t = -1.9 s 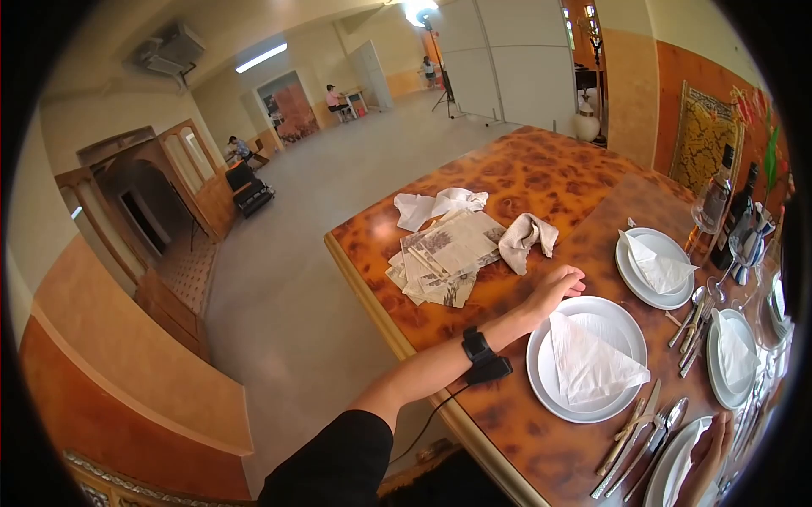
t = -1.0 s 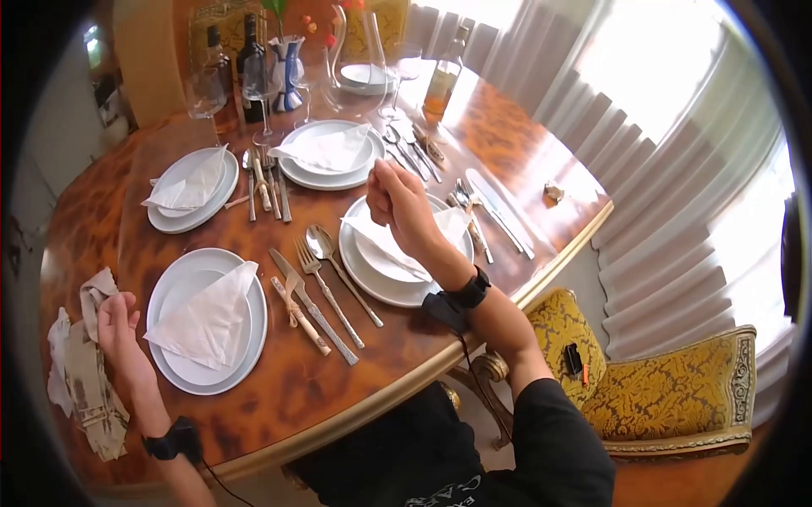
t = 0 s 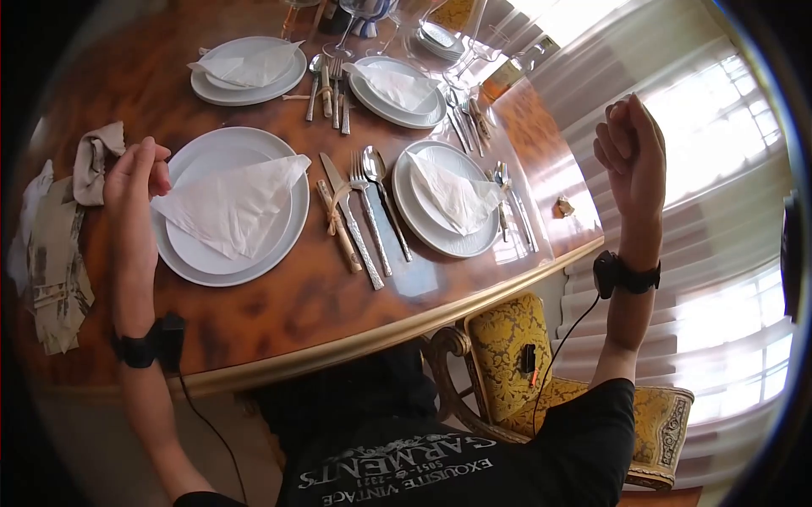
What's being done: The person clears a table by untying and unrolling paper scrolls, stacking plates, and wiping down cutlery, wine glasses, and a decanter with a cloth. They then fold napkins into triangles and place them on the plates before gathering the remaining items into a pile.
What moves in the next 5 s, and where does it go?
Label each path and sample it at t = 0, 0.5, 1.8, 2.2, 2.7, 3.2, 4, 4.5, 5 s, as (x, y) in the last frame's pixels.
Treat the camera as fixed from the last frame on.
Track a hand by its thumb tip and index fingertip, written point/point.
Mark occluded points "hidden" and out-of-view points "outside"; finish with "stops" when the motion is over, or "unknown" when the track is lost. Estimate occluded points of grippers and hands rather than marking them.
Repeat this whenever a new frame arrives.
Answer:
white paper napkin: (232, 205) (232, 205) (257, 105) (351, 159) (361, 193) (355, 200) (340, 239) (347, 206) (381, 238)
white paper napkin: (457, 196) (457, 196) (457, 196) (457, 196) (457, 196) (452, 173) (356, 180) (543, 209) (459, 184)
left hand: (148, 139)/(163, 160) (173, 207)/(161, 175) (248, 78)/(249, 63) (366, 135)/(361, 130) (348, 179)/(352, 134) (345, 188)/(357, 183) (330, 173)/(329, 192) (321, 172)/(335, 136) (441, 170)/(439, 132)
right hand: (637, 100)/(614, 117) (410, 180)/(398, 172) (476, 133)/(472, 118) (469, 202)/(470, 184) (466, 209)/(463, 175) (486, 176)/(487, 176) (371, 219)/(382, 160) (536, 165)/(530, 183) (501, 175)/(485, 159)

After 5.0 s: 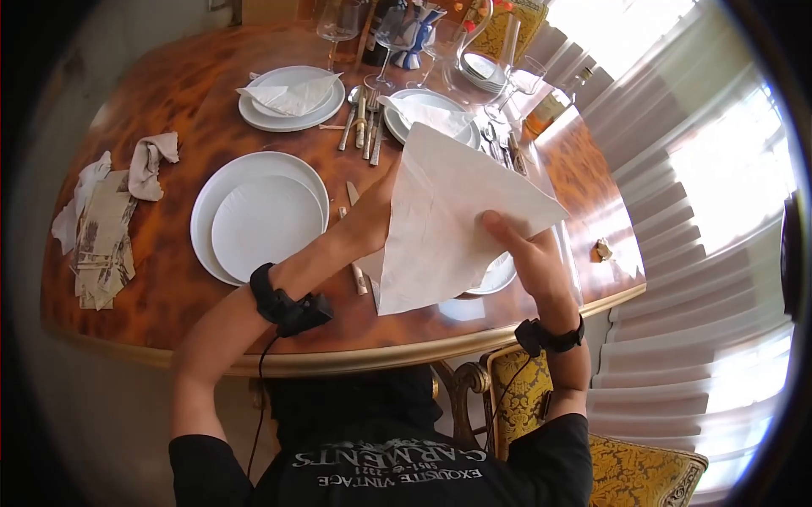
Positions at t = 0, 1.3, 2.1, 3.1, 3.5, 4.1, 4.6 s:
white paper napkin: (373, 266) (607, 263) (580, 232) (582, 242) stops
white paper napkin: (450, 222) (597, 284) (549, 213) (559, 215) stops
white paper napkin: (429, 115) (429, 115) (429, 115) (428, 120) (490, 111) (608, 175) (563, 232)
white paper napkin: (291, 96) (291, 96) (291, 96) (302, 92) (297, 98) (439, 47) (486, 190)
left hand: (428, 208)/(436, 170) (489, 244)/(500, 242) unknown
right hand: (490, 214)/(484, 197) (637, 265)/(634, 246) (593, 230)/(591, 233) (435, 115)/(437, 106) (514, 114)/(513, 115) (618, 187)/(610, 186) (577, 220)/(559, 215)

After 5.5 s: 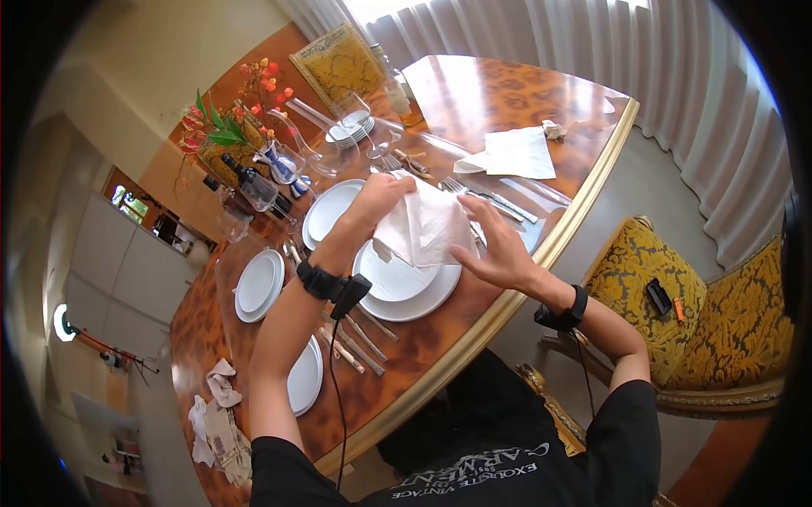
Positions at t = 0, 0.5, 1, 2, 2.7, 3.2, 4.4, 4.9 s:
white paper napkin: (438, 226) (402, 248) (419, 257) (537, 136) stops
white paper napkin: (397, 233) (375, 264) (361, 274) (347, 290) (379, 273) (377, 302) (512, 160) (512, 160)
left hand: (414, 185)/(419, 196) (364, 215)/(374, 224) (343, 244)/(353, 246) (307, 257)/(310, 239) (361, 312)/(350, 266) (315, 275)/(342, 258) (219, 373)/(228, 380) (249, 367)/(251, 369)
right hand: (454, 257)/(463, 197) (423, 265)/(410, 235) (432, 226)/(425, 239) (342, 271)/(335, 272) (361, 272)/(357, 280) (381, 286)/(378, 282) (419, 234)/(430, 219) (411, 245)/(423, 241)

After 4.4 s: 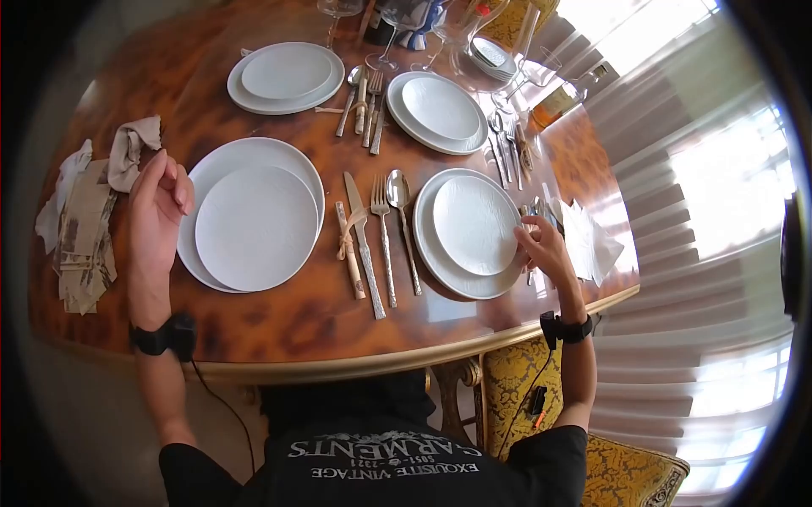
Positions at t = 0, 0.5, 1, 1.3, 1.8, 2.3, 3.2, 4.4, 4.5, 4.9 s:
pair of white plates, large and small: (473, 231) (473, 231) (473, 231) (473, 231) (473, 231) (461, 224) (469, 109) (442, 105) (443, 103) (468, 103)
pair of white plates, large and small: (438, 110) (438, 110) (438, 110) (438, 110) (438, 110) (438, 110) (438, 110) (434, 140) (435, 141) (454, 139)
left hand: (162, 153)/(168, 177) (218, 181)/(216, 186) (197, 167)/(205, 204) (218, 185)/(203, 235) (410, 219)/(400, 199) (453, 203)/(431, 167) (451, 81)/(428, 75) (425, 82)/(399, 84) (425, 83)/(404, 86) (442, 79)/(423, 81)
right hand: (518, 229)/(524, 223) (506, 230)/(505, 231) (507, 236)/(510, 231) (512, 239)/(518, 234) (523, 262)/(533, 251) (517, 255)/(529, 243) (514, 119)/(510, 119) (485, 112)/(476, 130) (485, 113)/(477, 129) (506, 118)/(496, 126)

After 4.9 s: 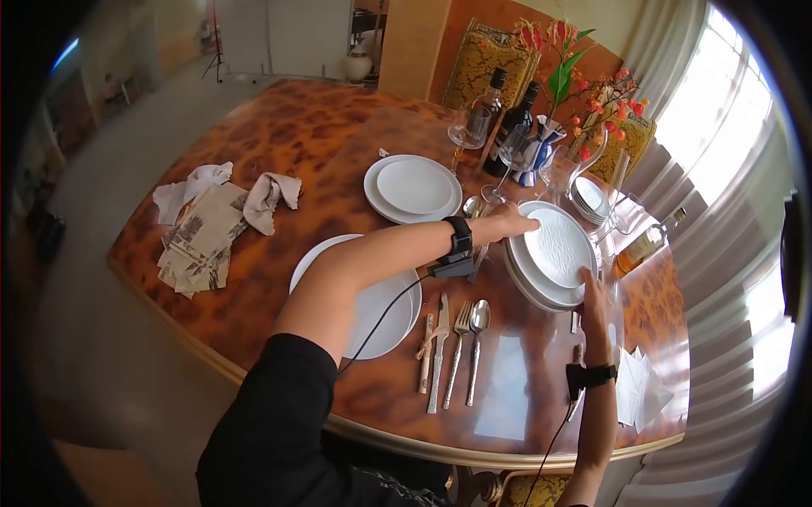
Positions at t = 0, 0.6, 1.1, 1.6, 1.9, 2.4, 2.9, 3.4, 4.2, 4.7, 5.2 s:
pair of white plates, large and small: (557, 248) (429, 173) (415, 169) (415, 172) (414, 170) (367, 156) (356, 177) stops
pair of white plates, large and small: (538, 281) (417, 209) (406, 205) (405, 207) (405, 207) (360, 194) stops
pair of white plates, large and small: (412, 188) (412, 188) (412, 188) (402, 216) (401, 216) (357, 203) stops
pair of white plates, large and small: (368, 304) (368, 304) (368, 304) (368, 304) (368, 304) (368, 304) (368, 304) (358, 300) (355, 289) (366, 140) (366, 152)
left hand: (538, 227)/(524, 224) (403, 156)/(388, 163) (389, 154)/(373, 168) (390, 158)/(380, 165) (387, 157)/(382, 166) (341, 145)/(337, 160) (308, 162)/(294, 161) (326, 297)/(301, 244) (319, 275)/(309, 271) (332, 125)/(330, 129) (337, 141)/(322, 146)
right hand: (584, 268)/(576, 273) (467, 180)/(468, 188) (446, 171)/(461, 182) (448, 176)/(457, 193) (447, 173)/(443, 191) (402, 153)/(399, 173) (422, 194)/(437, 194) (392, 305)/(419, 280) (396, 285)/(415, 275) (403, 135)/(422, 138) (398, 146)/(418, 144)

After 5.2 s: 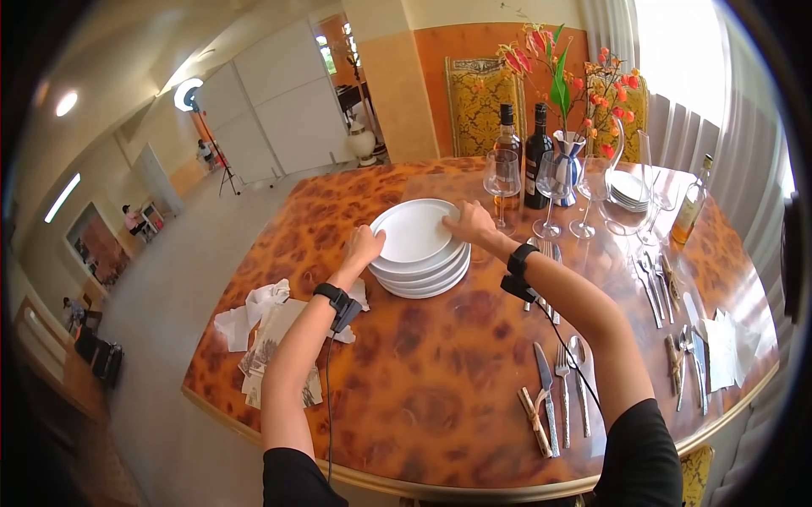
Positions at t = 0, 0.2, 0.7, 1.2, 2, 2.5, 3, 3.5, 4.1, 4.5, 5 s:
silver knife, fork and spoon: (563, 393) (563, 393) (563, 393) (563, 393) (562, 390) (572, 377) (570, 352) (571, 358) (567, 362) (527, 374) (523, 369)
left hand: (384, 232)/(371, 241) (377, 225)/(364, 240) (356, 267)/(359, 270) (506, 334)/(512, 337) (481, 328)/(487, 330) (493, 333)/(499, 336) (500, 339)/(505, 345) (512, 345)/(516, 349) (543, 395)/(547, 366) (517, 389)/(532, 354) (498, 371)/(494, 371)
right hand: (445, 219)/(460, 209) (443, 220)/(461, 208) (512, 252)/(518, 233) (595, 361)/(600, 371) (546, 397)/(573, 386) (574, 390)/(579, 371) (577, 372)/(580, 364) (578, 370)/(577, 359) (570, 379)/(572, 369) (523, 391)/(525, 383) (527, 389)/(536, 379)

